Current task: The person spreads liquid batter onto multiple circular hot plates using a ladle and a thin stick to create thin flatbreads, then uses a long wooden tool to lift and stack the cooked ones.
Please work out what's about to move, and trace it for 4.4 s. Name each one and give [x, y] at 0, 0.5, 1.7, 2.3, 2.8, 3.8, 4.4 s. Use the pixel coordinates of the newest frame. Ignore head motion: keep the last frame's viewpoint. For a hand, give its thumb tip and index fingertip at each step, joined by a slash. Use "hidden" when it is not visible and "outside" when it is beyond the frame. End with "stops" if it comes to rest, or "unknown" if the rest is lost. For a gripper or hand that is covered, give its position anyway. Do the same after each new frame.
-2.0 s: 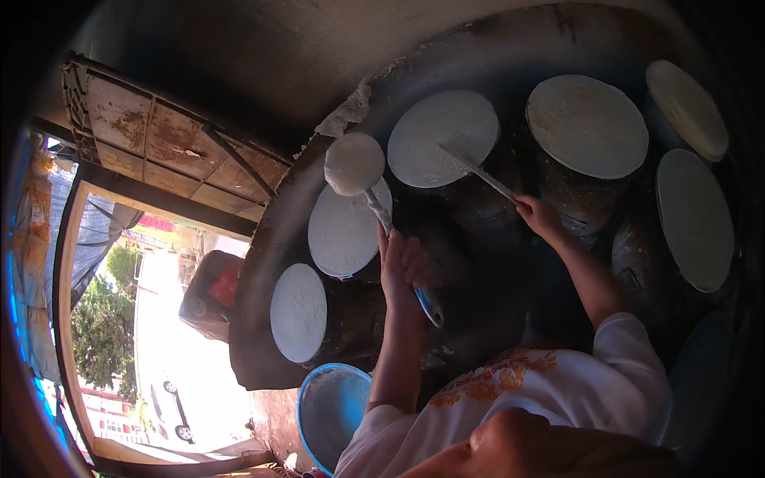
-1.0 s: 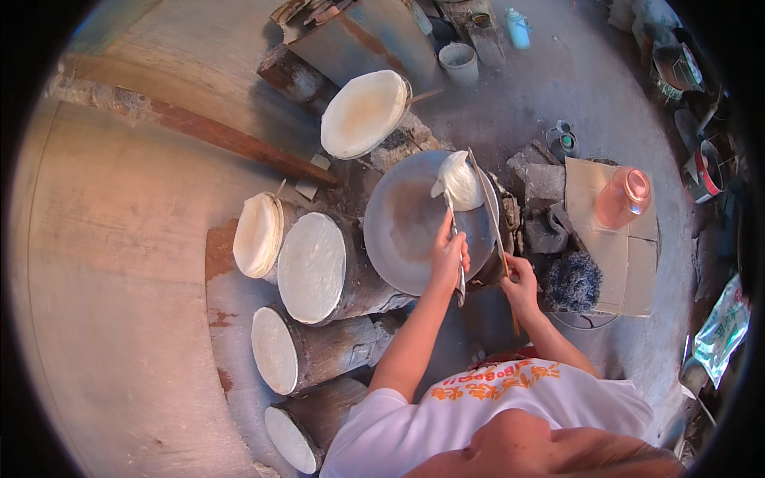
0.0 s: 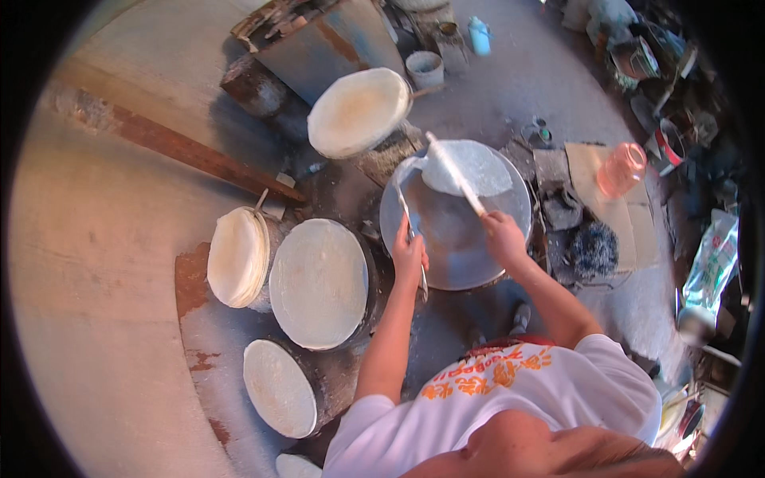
metal ladle: [403, 206] [393, 248] [392, 291] [441, 301] [402, 309] [395, 356] [437, 296]
long flat spatula with wooden handle: [460, 182] [436, 194] [440, 217] [464, 229] [466, 246] [492, 267] [514, 246]
left hand: [422, 238]/[409, 213] [407, 279]/[403, 261] [433, 306]/[400, 304] [475, 320]/[448, 312] [441, 349]/[425, 330] [433, 389]/[405, 362] [469, 330]/[440, 303]
right hand: [493, 228]/[486, 217] [491, 223]/[478, 214] [490, 191]/[478, 191] [520, 202]/[505, 203] [516, 284]/[507, 275] [517, 310]/[511, 299] [545, 285]/[536, 275]

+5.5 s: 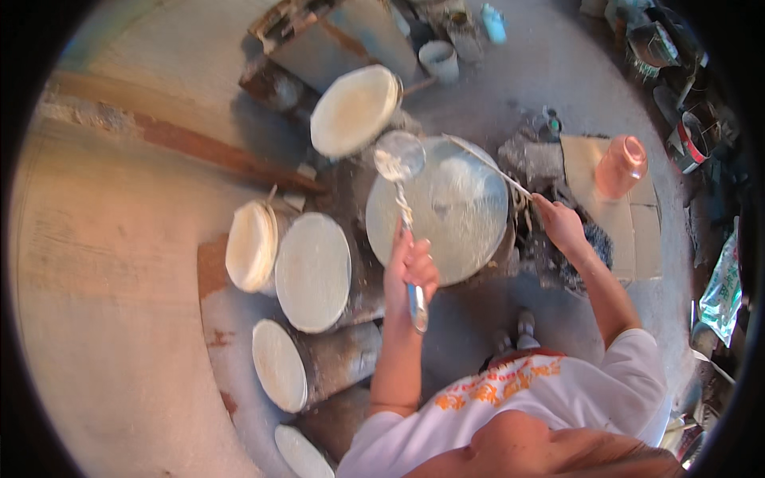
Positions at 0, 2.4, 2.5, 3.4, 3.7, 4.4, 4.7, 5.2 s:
long flat spatula with wooden handle: [502, 174] [315, 409] [317, 407] [256, 353] [264, 310] [302, 213] [284, 205] [262, 241]
thin round flatbread: [279, 364] [279, 364] [279, 364] [277, 367] [260, 375] [322, 276] stops
left hand: [408, 233]/[407, 215] outside outside [281, 398]/[276, 397] [272, 402]/[264, 397] [339, 329]/[333, 318] [346, 323]/[342, 312] [316, 319]/[307, 312]
right hand: [536, 214]/[528, 199] [320, 381]/[315, 381] [321, 378]/[316, 379] [280, 350]/[276, 347] [286, 337]/[295, 337] [343, 257]/[349, 248] [330, 220]/[331, 212] [309, 224]/[307, 222]

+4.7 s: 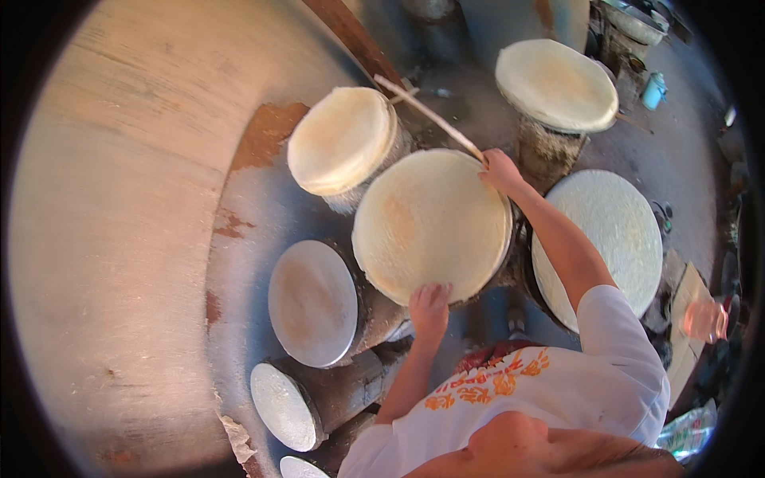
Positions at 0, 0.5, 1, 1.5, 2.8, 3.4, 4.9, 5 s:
long flat spatula with wooden handle: [436, 119] [389, 143] [337, 134] [505, 96] [377, 181] outside outside outside
thin round flatbread: [432, 227] [433, 231] [398, 237] [397, 170] [325, 137] stops
thin round flatbread: hidden hidden [419, 234] [401, 172] hidden hidden hidden hidden
left hand: [445, 298]/[451, 284] [416, 278]/[411, 264] [467, 291]/[448, 283] [360, 192]/[345, 192] [363, 284]/[349, 281] outside outside outside
right hand: [482, 172]/[489, 165] [466, 163]/[461, 158] [395, 141]/[396, 139] [523, 150]/[534, 158] [425, 235]/[440, 238] outside outside outside

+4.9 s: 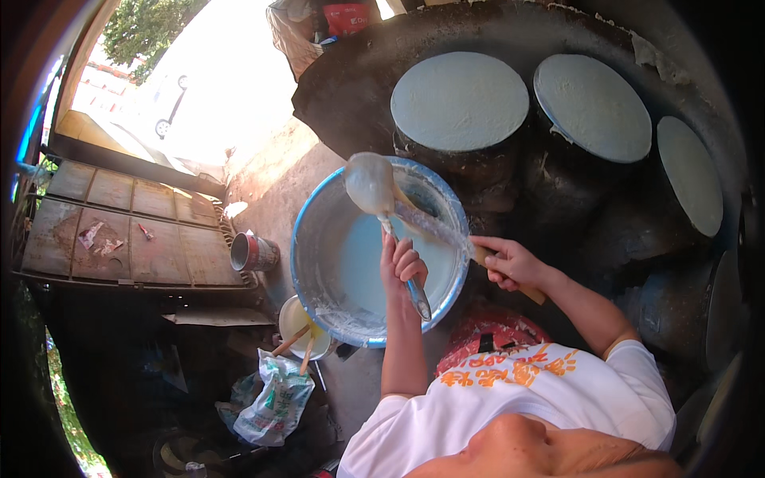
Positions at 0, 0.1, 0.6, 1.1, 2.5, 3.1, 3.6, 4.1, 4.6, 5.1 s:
metal ladle: [387, 227] [354, 214] [358, 217] [710, 249] [731, 301] [733, 267] [740, 267] [735, 287] [720, 301] [706, 316]
long flat spatula with wooden handle: [442, 232] [427, 218] [446, 224] [713, 247] [715, 362] [723, 352] [732, 325] hidden hidden [726, 304]
left hand: [387, 231]/[392, 252] [352, 226]/[361, 251] [351, 230]/[344, 257] [689, 259]/[695, 264] [724, 302]/[731, 298] [728, 265]/[736, 259] [736, 262]/[735, 269] [732, 291]/[733, 282] [705, 320]/[712, 302] [693, 334]/[702, 317]
right hand: [489, 260]/[472, 240] [481, 251]/[461, 228] [495, 274]/[478, 252] [660, 326]/[673, 312] [689, 368]/[698, 365] [703, 359]/[710, 355] [710, 347]/[715, 340] [714, 364]/[721, 353] [721, 347]/[726, 339] [717, 351]/[721, 339]

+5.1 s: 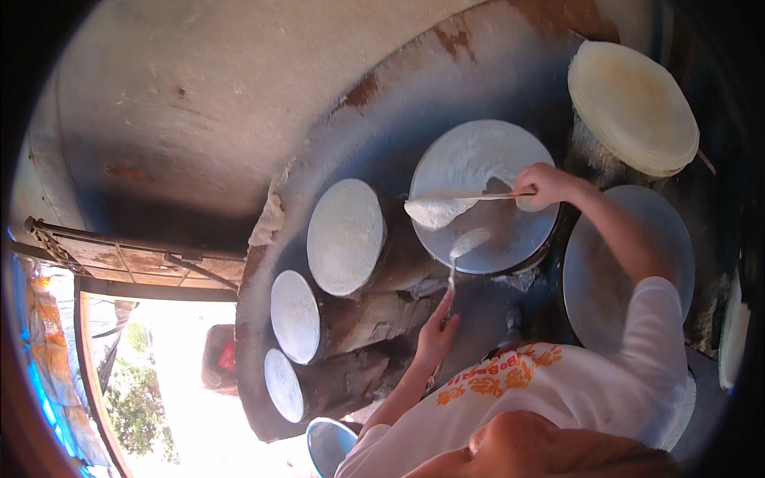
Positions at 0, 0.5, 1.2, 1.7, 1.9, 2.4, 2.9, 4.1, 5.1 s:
metal ladle: [452, 275] [424, 255] [375, 253] [345, 275] [346, 276] [393, 261] [447, 240] [452, 253] [527, 374]
long flat spatula with wooden handle: [469, 197] [510, 170] [434, 243] [483, 244] [464, 252] [509, 236] [517, 227] [497, 263] [629, 353]
left hand: [454, 314]/[446, 289] [440, 291]/[427, 268] [370, 273]/[372, 255] [348, 301]/[350, 277] [349, 303]/[350, 279] [394, 287]/[398, 260] [439, 267]/[445, 238] [462, 251]/[458, 261] [512, 364]/[489, 383]
right hand: [537, 197]/[521, 190] [569, 208]/[556, 195] [446, 271]/[450, 259] [471, 271]/[478, 263] [466, 298]/[470, 288] [523, 277]/[523, 264] [544, 272]/[549, 256] [498, 308]/[498, 295] [583, 408]/[603, 393]

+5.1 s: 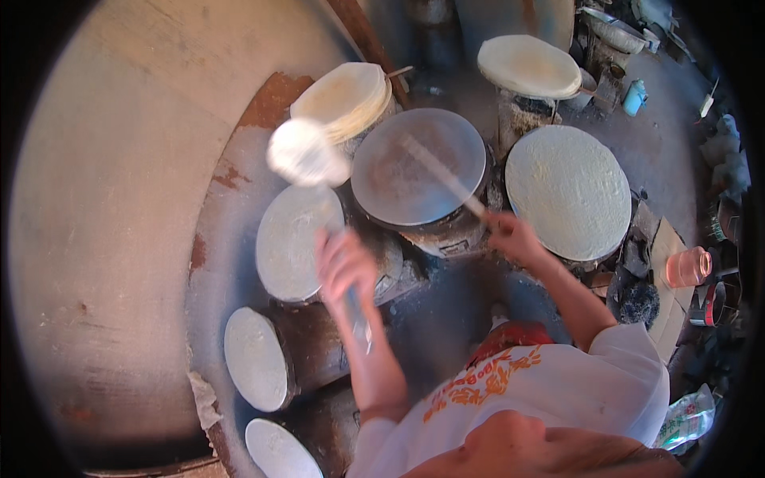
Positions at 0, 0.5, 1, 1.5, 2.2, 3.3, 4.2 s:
metal ladle: [332, 227] [444, 157] [412, 140] [381, 153] [351, 184] [398, 234] [375, 243]
long flat spatula with wooden handle: [452, 182] [471, 177] [471, 158] [431, 141] [414, 139] [406, 172] [406, 180]
left hand: [319, 234]/[323, 259] [443, 156]/[441, 154] [418, 151]/[414, 135] [389, 166]/[384, 150] [367, 196]/[353, 182] [415, 267]/[398, 247] [396, 267]/[377, 259]
right hand: [492, 241]/[487, 219] [476, 222]/[479, 202] [478, 215]/[475, 197] [458, 195]/[453, 183] [451, 171]/[440, 164] [456, 166]/[443, 163] [471, 169]/[453, 167]

